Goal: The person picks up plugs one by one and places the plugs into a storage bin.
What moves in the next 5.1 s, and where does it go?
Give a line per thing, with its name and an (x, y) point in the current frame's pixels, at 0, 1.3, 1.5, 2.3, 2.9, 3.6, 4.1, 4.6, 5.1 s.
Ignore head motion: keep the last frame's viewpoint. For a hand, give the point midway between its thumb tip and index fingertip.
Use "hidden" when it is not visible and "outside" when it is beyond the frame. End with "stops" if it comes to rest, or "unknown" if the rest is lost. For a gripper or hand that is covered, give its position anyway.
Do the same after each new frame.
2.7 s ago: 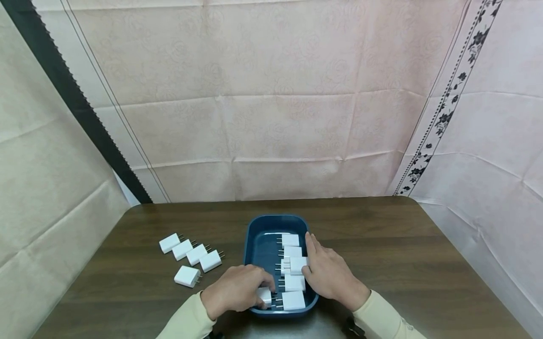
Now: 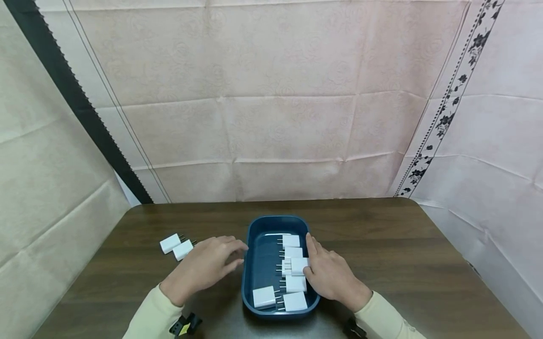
white plug adapter: (212, 261) (212, 261) (215, 259) (216, 262) (217, 262) (221, 257) (226, 254) (231, 251) (235, 251)
left hand: (243, 257) (219, 255) (217, 257) (217, 263) (218, 265) (224, 259) (229, 253) (233, 246) (238, 247)

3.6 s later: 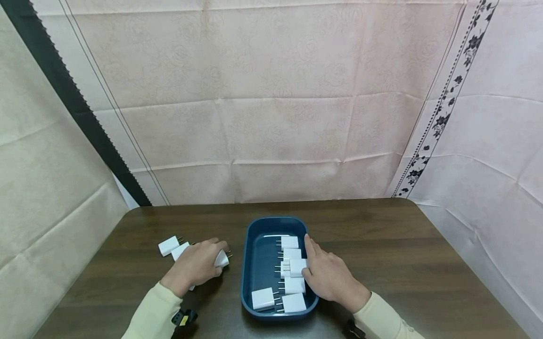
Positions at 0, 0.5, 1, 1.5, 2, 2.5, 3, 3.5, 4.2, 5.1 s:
white plug adapter: (220, 259) (225, 255) (230, 252) (234, 252) (241, 255) (247, 260) (253, 265) (259, 271) (259, 274) (259, 277)
left hand: (223, 261) (228, 255) (232, 248) (237, 248) (244, 252) (252, 256) (258, 262) (265, 270) (264, 274) (264, 278)

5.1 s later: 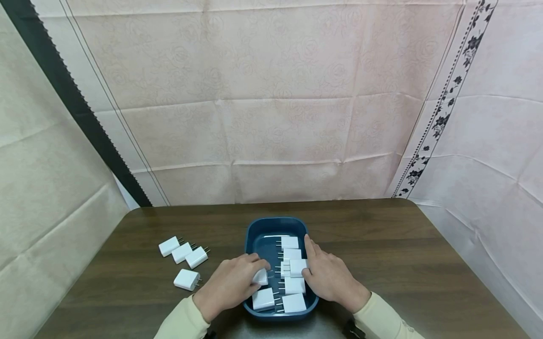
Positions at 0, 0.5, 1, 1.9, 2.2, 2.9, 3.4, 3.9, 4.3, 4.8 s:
left hand: (264, 279) (265, 281) (265, 283) (266, 286) (266, 286) (266, 286) (265, 285) (263, 280) (260, 273) (245, 256)

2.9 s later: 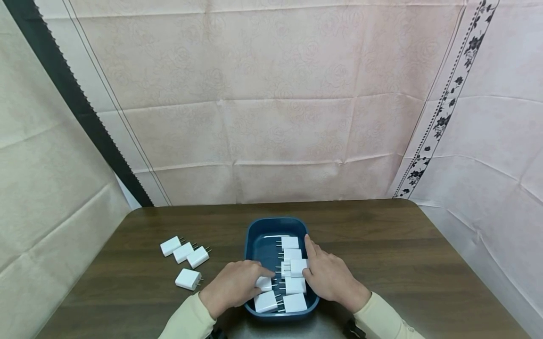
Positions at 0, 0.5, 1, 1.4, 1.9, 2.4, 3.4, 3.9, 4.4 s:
left hand: (267, 286) (266, 284) (264, 280) (261, 273) (246, 256) (232, 247) (214, 248) (207, 253) (203, 255)

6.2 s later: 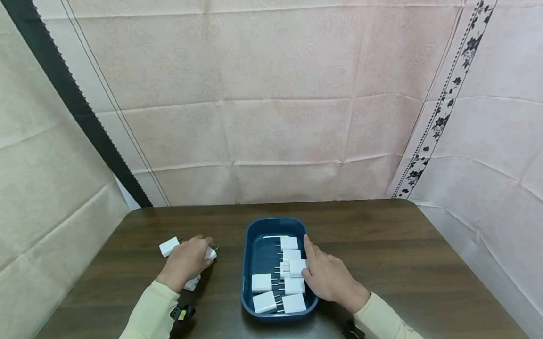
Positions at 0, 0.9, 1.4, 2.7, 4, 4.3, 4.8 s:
white plug adapter: (209, 254) (218, 251) (223, 250) (240, 253) (256, 265) stops
left hand: (210, 255) (221, 251) (226, 249) (243, 252) (260, 264) stops

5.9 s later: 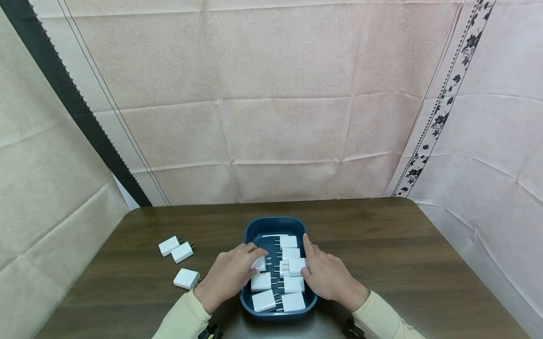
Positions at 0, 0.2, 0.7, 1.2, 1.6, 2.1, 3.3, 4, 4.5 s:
left hand: (261, 264) (261, 263) (262, 263) (262, 265) (261, 268) (263, 270) (262, 267) (260, 265) (246, 255)

